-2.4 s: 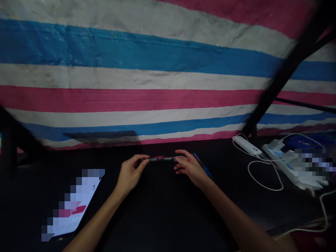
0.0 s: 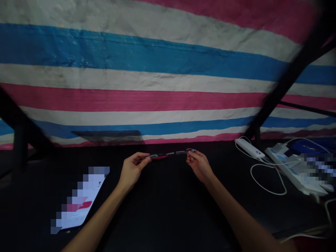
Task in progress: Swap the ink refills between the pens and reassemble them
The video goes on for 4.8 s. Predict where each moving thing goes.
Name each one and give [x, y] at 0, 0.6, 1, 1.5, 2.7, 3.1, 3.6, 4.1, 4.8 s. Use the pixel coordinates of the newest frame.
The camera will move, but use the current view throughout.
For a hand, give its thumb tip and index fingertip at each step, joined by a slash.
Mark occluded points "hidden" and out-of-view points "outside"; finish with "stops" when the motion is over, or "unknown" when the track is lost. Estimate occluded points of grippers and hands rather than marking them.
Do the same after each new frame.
gray and clear pen: [171, 153] [171, 154] [171, 156] [169, 161] [167, 162] [168, 163] [167, 162] [170, 165] [170, 167]
left hand: [151, 159]/[149, 155] [151, 159]/[151, 156] [153, 161]/[152, 157] [157, 165]/[156, 161] [155, 163]/[155, 161] [155, 164]/[155, 161] [155, 163]/[155, 162] [161, 169]/[161, 173] [163, 174]/[162, 177]
right hand: [189, 152]/[189, 151] [188, 153]/[188, 151] [185, 155]/[185, 152] [179, 157]/[180, 166] [177, 159]/[179, 171] [178, 157]/[178, 168] [176, 163]/[177, 169] [177, 162]/[178, 167] [178, 160]/[185, 171]

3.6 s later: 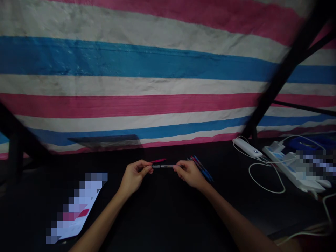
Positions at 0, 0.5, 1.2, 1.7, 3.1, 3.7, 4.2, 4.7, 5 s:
gray and clear pen: [165, 166] [168, 168] [169, 171] [172, 172] [175, 167] [187, 165] [191, 167] [194, 163] [199, 167]
left hand: [153, 167]/[153, 166] [159, 173]/[159, 177] [162, 178]/[161, 181] [163, 177]/[162, 181] [169, 178]/[169, 180] [156, 168]/[156, 168] [156, 169]/[156, 171] stops
right hand: [174, 166]/[175, 172] [175, 165]/[176, 170] [176, 163]/[183, 174] [178, 164]/[186, 173] [179, 159]/[176, 163] [191, 151]/[194, 146] [194, 149]/[194, 145] [203, 146]/[201, 148] [208, 147]/[210, 158]

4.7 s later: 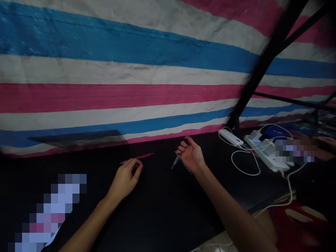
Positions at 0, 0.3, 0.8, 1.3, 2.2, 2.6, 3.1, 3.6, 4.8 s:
gray and clear pen: [180, 155] [185, 159] [187, 158] [187, 158] [180, 165] stops
left hand: [142, 166]/[143, 167] [143, 166]/[143, 167] [143, 167]/[143, 167] [142, 166]/[141, 162] [134, 166]/[136, 165] [134, 165]/[137, 163] [136, 165]/[138, 163] stops
right hand: [189, 138]/[187, 140] [194, 139]/[195, 150] [196, 139]/[196, 149] [197, 138]/[195, 147] [188, 150]/[188, 149] [188, 151]/[186, 150] [187, 152]/[186, 152] [184, 153]/[186, 149] [178, 160]/[178, 152]

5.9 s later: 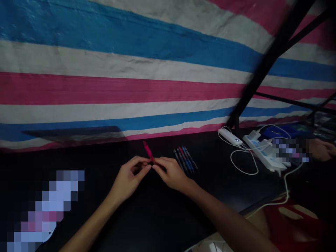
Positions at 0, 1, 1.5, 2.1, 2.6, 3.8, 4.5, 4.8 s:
pink and clear pen: [150, 155] [150, 154] [151, 155] [149, 158] [152, 166] [149, 160] [149, 157] [149, 157]
left hand: [151, 167]/[151, 161] [138, 160]/[136, 155] [139, 160]/[137, 156] [140, 162]/[139, 158] [143, 168]/[142, 171] [136, 164]/[142, 161] [137, 159]/[134, 160] [137, 159]/[134, 160]
right hand: [154, 167]/[149, 165] [165, 155]/[165, 155] [166, 155]/[166, 155] [162, 161]/[162, 159] [159, 162]/[161, 170] [161, 159]/[160, 163] [163, 158]/[162, 155] [163, 155]/[163, 157]

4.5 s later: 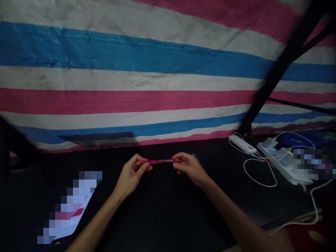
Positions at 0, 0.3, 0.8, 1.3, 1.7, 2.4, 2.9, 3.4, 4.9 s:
pink and clear pen: [161, 162] [161, 161] [160, 161] [162, 158] [162, 154] [161, 162] [161, 163] [161, 163] [165, 163]
left hand: [150, 163]/[147, 163] [150, 163]/[147, 163] [149, 163]/[147, 163] [147, 161]/[145, 160] [144, 159]/[142, 158] [152, 165]/[149, 165] [151, 165]/[148, 164] [151, 165]/[148, 164] [151, 163]/[153, 173]
right hand: [174, 163]/[173, 160] [174, 160]/[174, 162] [176, 158]/[175, 160] [178, 159]/[178, 154] [184, 153]/[182, 150] [176, 159]/[175, 159] [174, 164]/[174, 155] [174, 162]/[173, 166] [174, 164]/[173, 159]

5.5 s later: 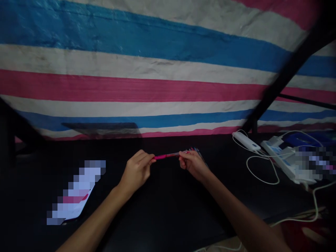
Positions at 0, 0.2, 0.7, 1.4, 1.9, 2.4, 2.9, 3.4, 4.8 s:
pink and clear pen: [169, 155] [171, 158] [174, 155] [199, 157] [199, 156] [198, 158] [186, 163] [184, 165] [177, 163]
bunch of blue, pink and black pens: [197, 153] [197, 153] [197, 153] [197, 153] [197, 153] [197, 153] [197, 153] [197, 153] [188, 159]
left hand: [154, 160]/[159, 159] [154, 164]/[161, 161] [163, 168]/[165, 166] [162, 167]/[162, 166] [161, 166]/[161, 168] stops
right hand: [180, 152]/[181, 160] [181, 153]/[183, 161] [183, 147]/[182, 152] [210, 141]/[210, 151] [210, 139]/[210, 150] [207, 140]/[209, 150] [184, 151]/[181, 147] [179, 157]/[179, 149] [173, 162]/[176, 149]

